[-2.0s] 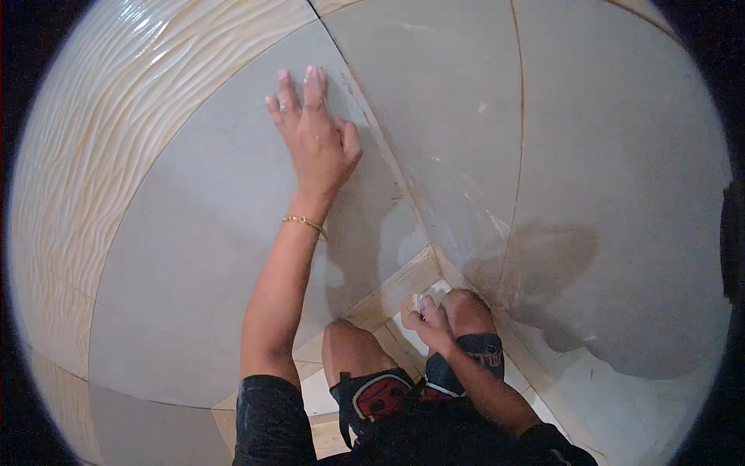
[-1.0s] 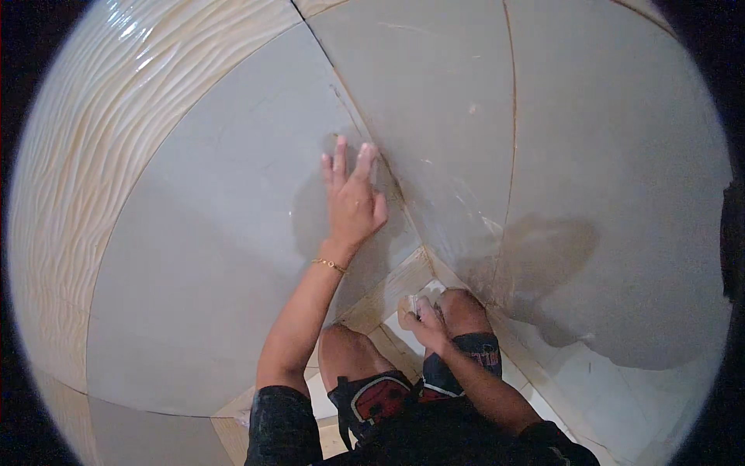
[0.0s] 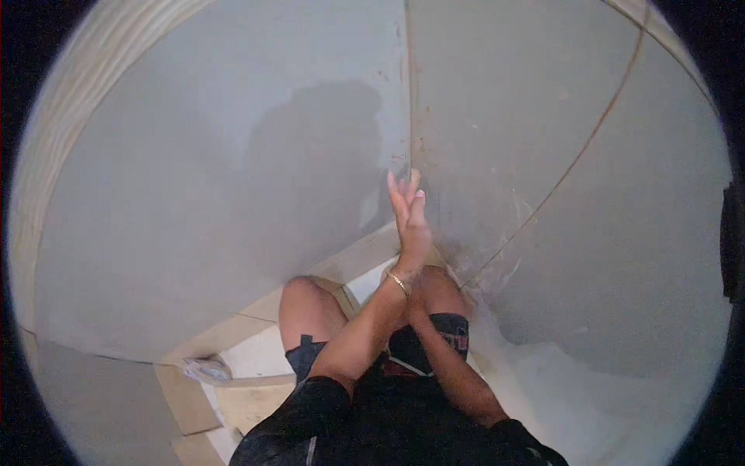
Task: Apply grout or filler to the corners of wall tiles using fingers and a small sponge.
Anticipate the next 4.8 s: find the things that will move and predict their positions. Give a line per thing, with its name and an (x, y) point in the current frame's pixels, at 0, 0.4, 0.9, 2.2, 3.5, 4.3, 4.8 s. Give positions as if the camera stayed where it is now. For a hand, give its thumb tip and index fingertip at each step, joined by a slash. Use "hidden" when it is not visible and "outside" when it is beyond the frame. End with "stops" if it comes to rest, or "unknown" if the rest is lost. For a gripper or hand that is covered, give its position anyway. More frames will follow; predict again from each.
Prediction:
small flat scraper with tan grout: (386, 283) (391, 290) (387, 292) (381, 284) (395, 207) (376, 196) (350, 219)
left hand: (414, 192)/(391, 176) (417, 169)/(408, 152) (416, 165)/(408, 145) (415, 153)/(418, 132) (256, 109)/(265, 53) (324, 271)/(274, 148) (355, 278)/(283, 171)
right hand: (388, 290)/(397, 275) (395, 300)/(404, 283) (388, 296)/(398, 283) (377, 286)/(385, 280) (399, 217)/(391, 209) (400, 200)/(378, 185) (377, 221)/(361, 205)

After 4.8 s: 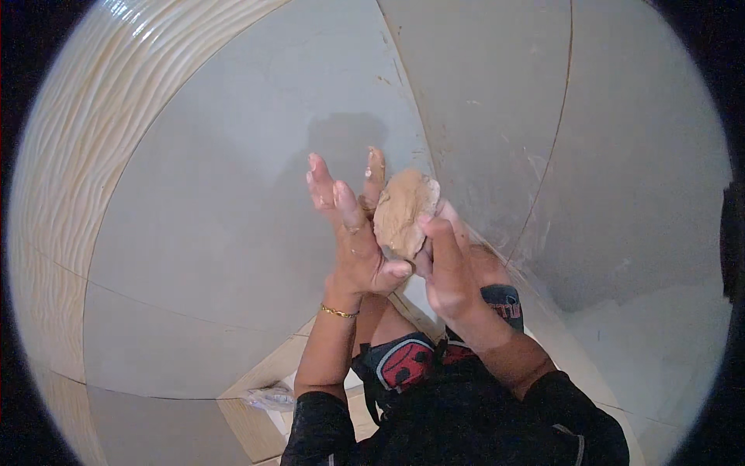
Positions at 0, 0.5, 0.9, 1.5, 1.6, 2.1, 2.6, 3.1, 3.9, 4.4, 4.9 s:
small flat scraper with tan grout: (405, 212) (433, 181) (440, 189) (450, 154) (441, 149) (427, 171) (431, 189) (440, 212) (431, 266) stops
left hand: (421, 262)/(340, 176) (408, 272)/(388, 189) (405, 263)/(382, 226) (393, 260)/(358, 243) (392, 267)/(356, 249) (385, 284)/(347, 269) (387, 241)/(371, 233) (401, 185)/(390, 156) (390, 65)/(394, 15) (389, 76)/(393, 23) (399, 92)/(405, 41)
right hand: (430, 208)/(411, 198) (452, 182)/(445, 189) (459, 191)/(440, 172) (464, 155)/(449, 148) (462, 144)/(446, 140) (444, 166)/(432, 162) (446, 189)/(444, 177) (449, 217)/(445, 214) (430, 275)/(439, 265) stops

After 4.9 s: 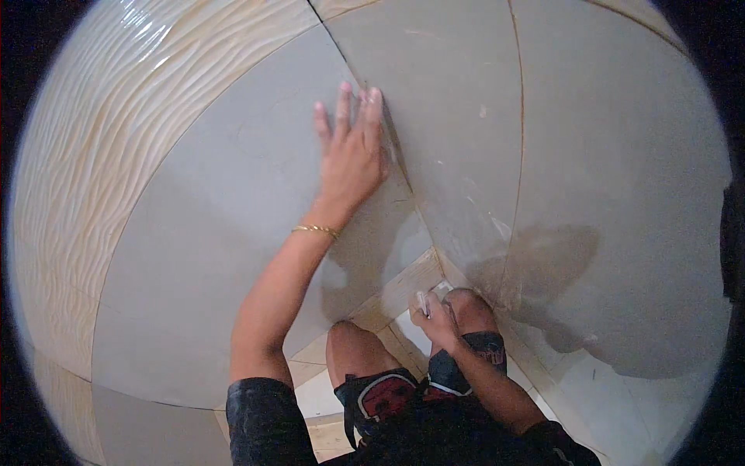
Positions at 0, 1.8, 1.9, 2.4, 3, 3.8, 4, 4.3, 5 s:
small flat scraper with tan grout: (418, 304) (416, 264) (425, 266) (421, 311) (413, 312) (418, 310) (417, 308) (413, 273) (403, 262)
left hand: (376, 141)/(376, 89) (373, 293)/(338, 234) (369, 246)/(336, 192) (339, 74)/(327, 24) (343, 101)/(339, 54) (340, 84)/(336, 37) (347, 119)/(350, 72) (350, 233)/(338, 195) (369, 280)/(344, 226)
right hand: (418, 312)/(427, 300) (424, 266)/(418, 266) (440, 269)/(433, 269) (427, 311)/(426, 315) (417, 309)/(418, 309) (422, 310)/(422, 308) (420, 308)/(420, 305) (425, 275)/(425, 273) (418, 257)/(422, 263)

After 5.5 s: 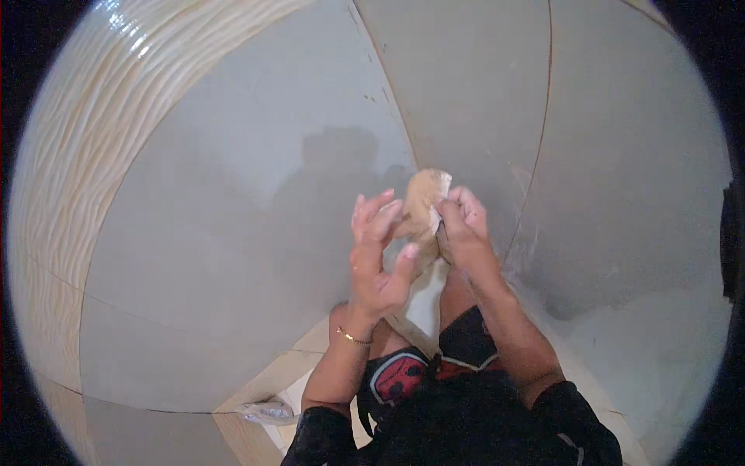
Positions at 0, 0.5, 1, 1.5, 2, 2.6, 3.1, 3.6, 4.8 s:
small flat scraper with tan grout: (426, 202) (423, 261) (418, 278) (419, 279) (426, 272) stops
left hand: (413, 244)/(400, 203) (344, 27)/outside (352, 46)/outside (356, 56)/(352, 8) (343, 51)/(329, 3) (361, 66)/(351, 17) (349, 58)/(352, 8) (363, 82)/(372, 36) (359, 44)/outside
right hand: (439, 199)/(442, 207) (428, 262)/(431, 266) (422, 276)/(429, 278) (422, 277)/(424, 274) (427, 273)/(434, 275) stops

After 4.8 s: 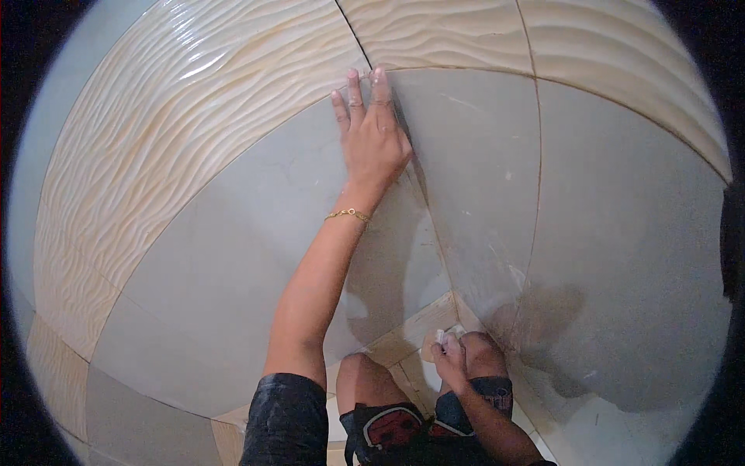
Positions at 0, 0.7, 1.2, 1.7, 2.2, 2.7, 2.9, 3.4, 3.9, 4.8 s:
small flat scraper with tan grout: (433, 345) (442, 335) (432, 263) (421, 273) (434, 283) (435, 326) (436, 332) (440, 345) (441, 348) (445, 363)
left hand: (388, 127)/(379, 71) (395, 190)/(399, 142) (359, 265)/(328, 214) (386, 296)/(387, 247) (376, 187)/(349, 129) (384, 114)/(371, 64) (394, 139)/(388, 92) (383, 140)/(382, 89) (403, 174)/(406, 130) (419, 248)/(431, 209)
right hand: (435, 344)/(440, 346) (445, 334)/(447, 336) (454, 261)/(453, 270) (435, 270)/(438, 280) (451, 281)/(449, 291) (447, 324)/(446, 329) (448, 330)/(446, 334) (449, 344)/(449, 348) (450, 348)/(450, 351) (453, 362)/(453, 365)

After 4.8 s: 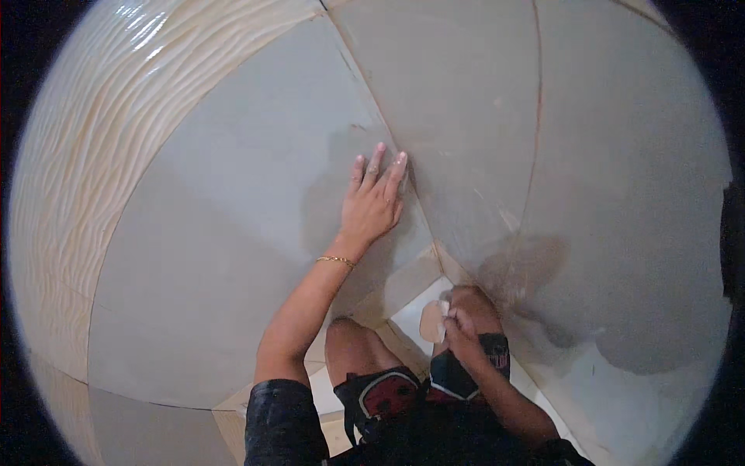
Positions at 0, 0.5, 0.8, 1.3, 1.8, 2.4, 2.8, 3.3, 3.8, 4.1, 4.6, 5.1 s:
small flat scraper with tan grout: (434, 320) (436, 336) (448, 330) (448, 341) (475, 350) (493, 382) (492, 383) (532, 386) (533, 382) (531, 383) (533, 388) (461, 318)
left hand: (393, 199)/(402, 156) (407, 221)/(416, 185) (391, 228)/(392, 192) (406, 216)/(411, 181) (426, 255)/(410, 235) (440, 227)/(420, 215) (441, 204)/(422, 194) (433, 191)/(417, 174) (416, 193)/(406, 175) (432, 253)/(424, 246) (441, 230)/(430, 215) (383, 306)/(409, 267)
right hand: (443, 319)/(443, 323) (447, 335)/(447, 338) (455, 331)/(453, 333) (460, 337)/(459, 342) (484, 343)/(477, 338) (500, 373)/(495, 365) (500, 375)/(494, 365) (541, 381)/(529, 370) (539, 377)/(531, 365) (538, 377)/(530, 365) (538, 380)/(533, 368) (476, 317)/(467, 316)

